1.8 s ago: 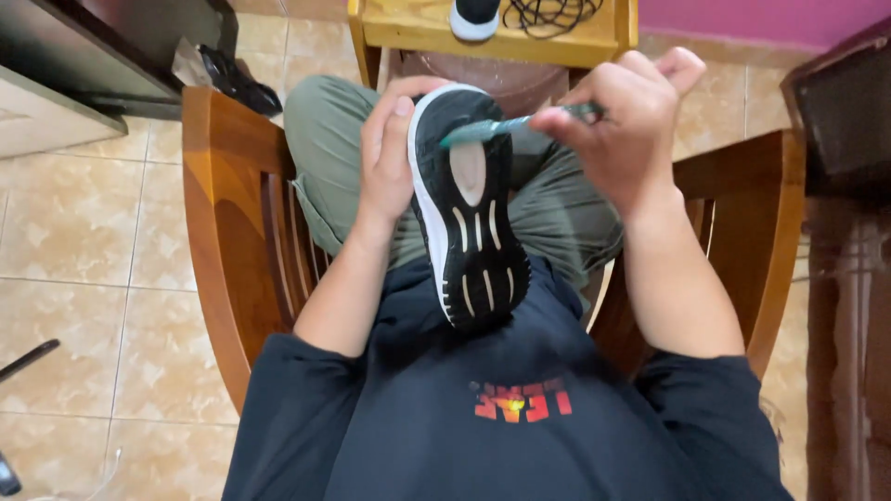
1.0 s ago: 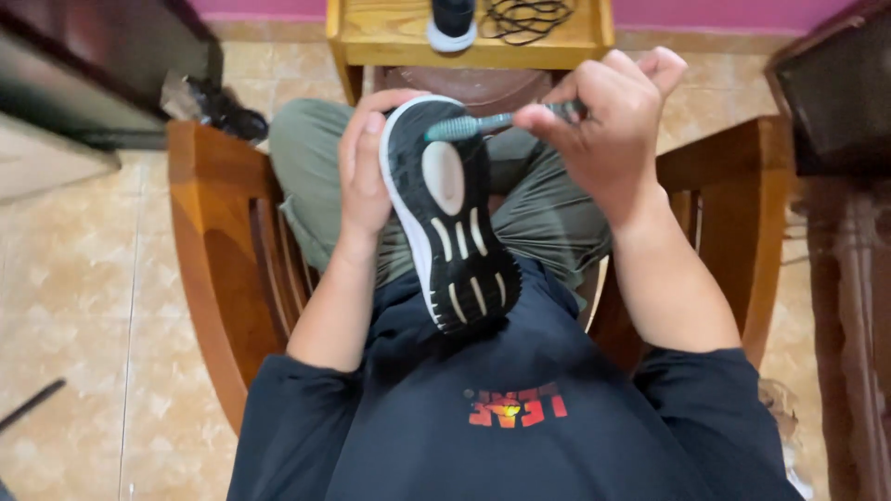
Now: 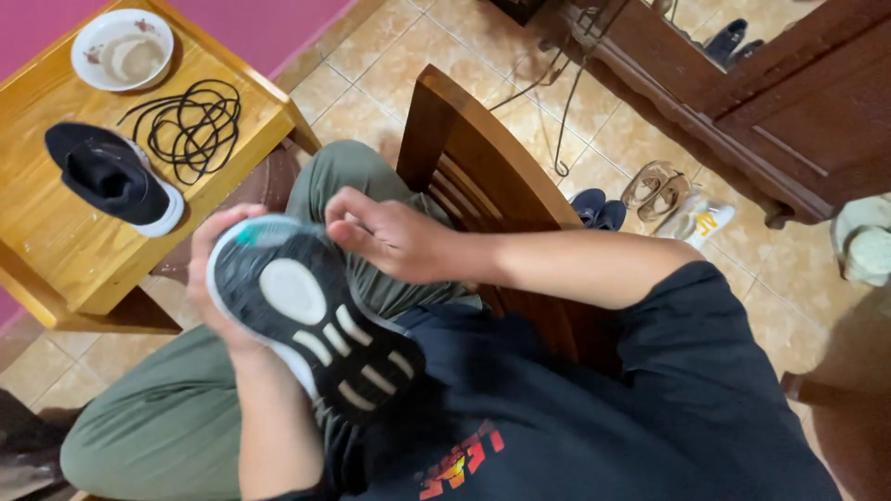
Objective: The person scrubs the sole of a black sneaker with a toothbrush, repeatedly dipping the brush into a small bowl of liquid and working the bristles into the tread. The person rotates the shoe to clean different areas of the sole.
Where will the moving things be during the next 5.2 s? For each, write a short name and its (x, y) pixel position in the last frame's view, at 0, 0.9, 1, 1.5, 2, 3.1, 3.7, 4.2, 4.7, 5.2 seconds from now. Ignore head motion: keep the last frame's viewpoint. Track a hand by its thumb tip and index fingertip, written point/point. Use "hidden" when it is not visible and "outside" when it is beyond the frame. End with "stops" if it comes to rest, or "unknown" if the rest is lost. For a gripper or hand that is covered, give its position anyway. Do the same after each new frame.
black sneaker with white-edged sole: (315, 317) (396, 257) (391, 254) (319, 270) (263, 321) (247, 396) (251, 379) (276, 363) (262, 386) (244, 401)
teal toothbrush: (309, 228) (414, 148) (407, 141) (284, 150) (182, 222) (227, 343) (196, 331) (148, 403) (152, 423) (165, 419)
left hand: (203, 260)/(248, 205) (287, 167)/(331, 126) (274, 174)/(322, 128) (162, 213)/(213, 153) (97, 310)/(124, 253) (75, 431)/(88, 362) (100, 435)/(100, 385) (134, 408)/(127, 354) (153, 409)/(118, 367) (162, 403)/(107, 366)
right hand: (333, 230)/(329, 225) (435, 170)/(406, 176) (428, 169)/(399, 179) (321, 179)/(307, 166) (249, 228)/(225, 234) (252, 318)/(225, 320) (248, 320)/(230, 322) (224, 368)/(194, 372) (228, 394)/(193, 413) (244, 429)/(207, 426)

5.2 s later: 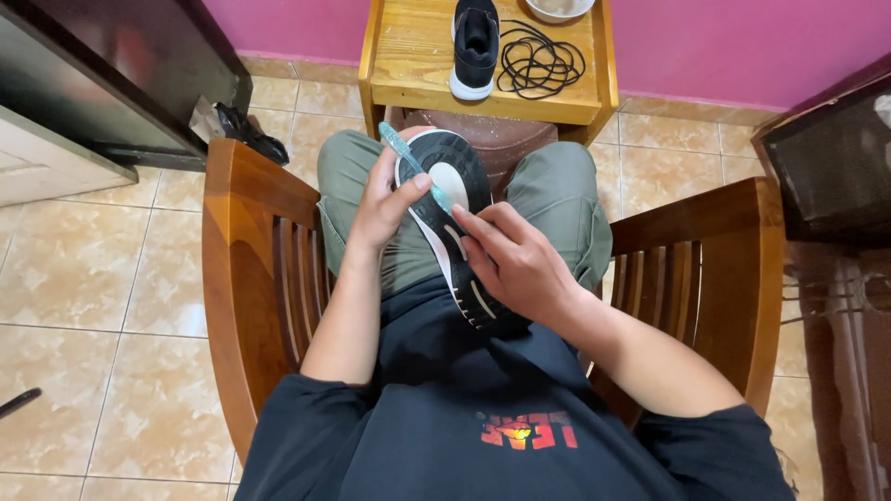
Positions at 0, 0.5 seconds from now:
right hand: (465, 241)/(457, 214) (613, 376)/(597, 335)

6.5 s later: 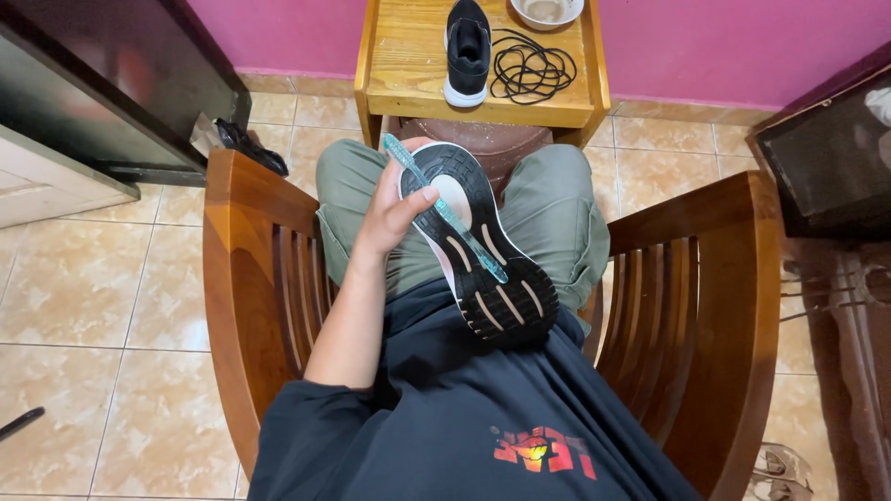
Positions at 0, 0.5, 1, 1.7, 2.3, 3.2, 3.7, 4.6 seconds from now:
black sneaker with white-edged sole: (475, 239) (475, 243) (466, 242) (460, 245) (449, 187) (443, 184) (453, 194) (475, 196)
teal toothbrush: (445, 209) (447, 210) (449, 212) (480, 170) (484, 180) (481, 200) (519, 188) (512, 186)
left hand: (443, 194)/(435, 144) (446, 194)/(439, 143) (446, 191)/(434, 142) (436, 250)/(426, 154) (448, 207)/(392, 156) (441, 222)/(378, 177) (448, 230)/(392, 187) (458, 229)/(412, 174)

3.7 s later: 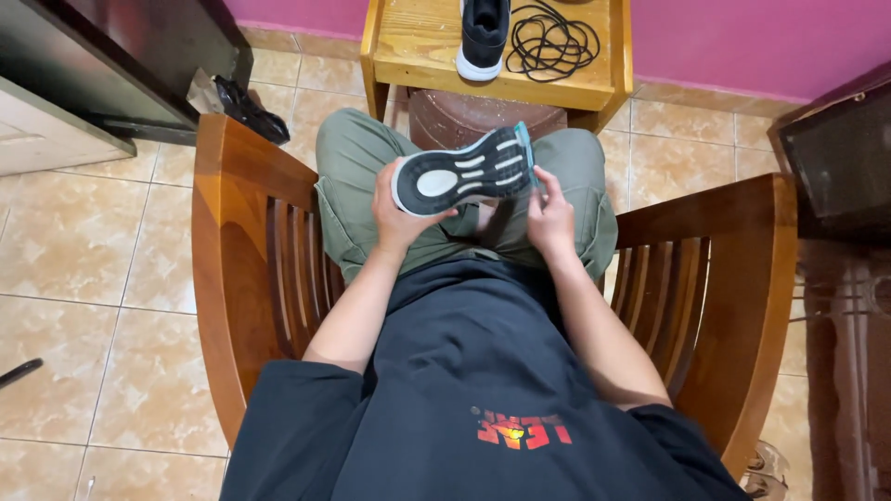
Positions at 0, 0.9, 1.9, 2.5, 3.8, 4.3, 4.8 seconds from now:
black sneaker with white-edged sole: (462, 173) (485, 175) (497, 178) stops
teal toothbrush: (532, 170) (525, 167) (546, 184) (561, 176) (581, 200) (577, 205) (575, 206)
left hand: (455, 211)/(398, 161) (465, 210)/(420, 147) (468, 214)/(432, 150) (470, 212)/(435, 148) stops
right hand: (528, 194)/(526, 167) (535, 194)/(532, 168) (559, 215)/(555, 186) (570, 201)/(569, 183) (585, 221)/(588, 227) (581, 218)/(580, 225) (567, 227)/(575, 230)

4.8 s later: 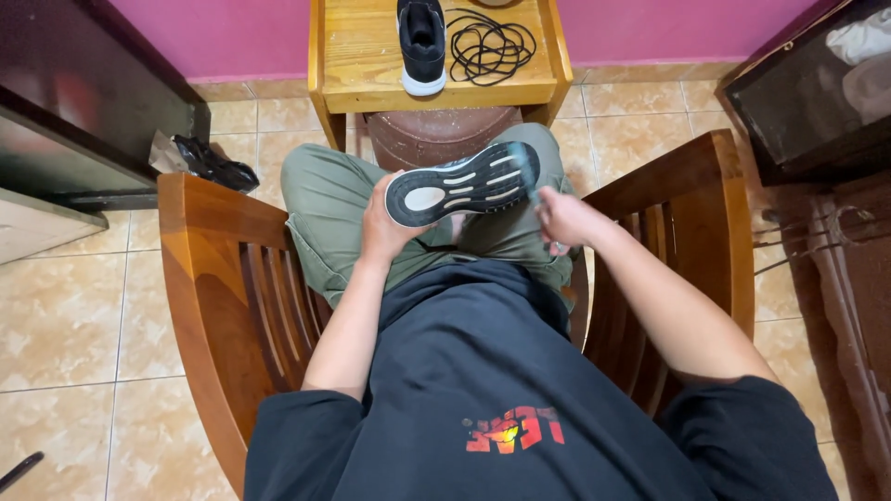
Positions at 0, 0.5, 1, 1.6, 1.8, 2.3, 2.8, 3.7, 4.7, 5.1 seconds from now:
teal toothbrush: (536, 195) (544, 199) (545, 199) (549, 197) (564, 207) (531, 216) (552, 207) (554, 202) (546, 195) (516, 195)
right hand: (533, 216)/(541, 218) (544, 221)/(549, 225) (546, 216)/(553, 226) (557, 213)/(560, 225) (563, 219)/(569, 233) (549, 266)/(549, 240) (552, 235)/(553, 234) (547, 221)/(554, 225) (547, 212)/(555, 216) (531, 221)/(532, 223)

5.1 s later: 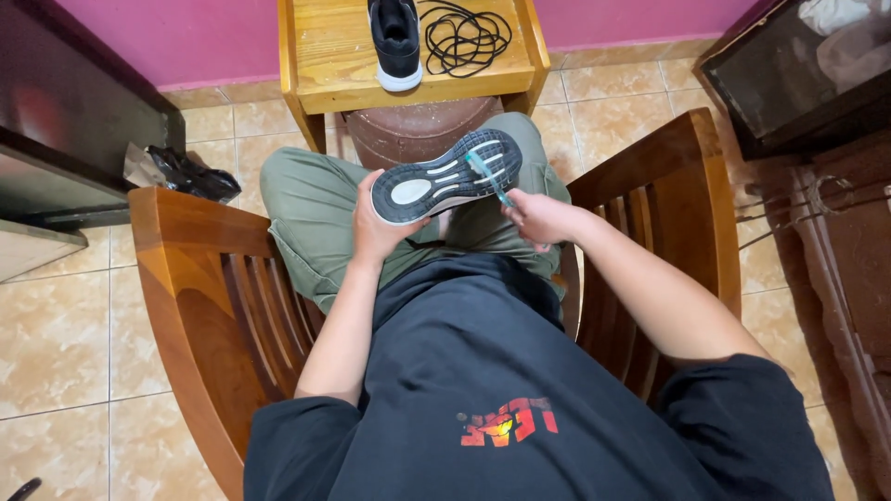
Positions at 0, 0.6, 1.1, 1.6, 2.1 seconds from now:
black sneaker with white-edged sole: (447, 177) (453, 149) (487, 87) (633, 51) (727, 106)
teal toothbrush: (498, 191) (501, 141) (551, 90) (699, 81) (799, 145)
left hand: (431, 219)/(378, 168) (448, 208)/(372, 158) (470, 165)/(396, 94) (572, 131)/(532, 20) (642, 170)/(623, 48)
right hand: (515, 216)/(516, 217) (509, 181)/(514, 174) (561, 139)/(546, 132) (683, 141)/(668, 133) (765, 213)/(753, 198)

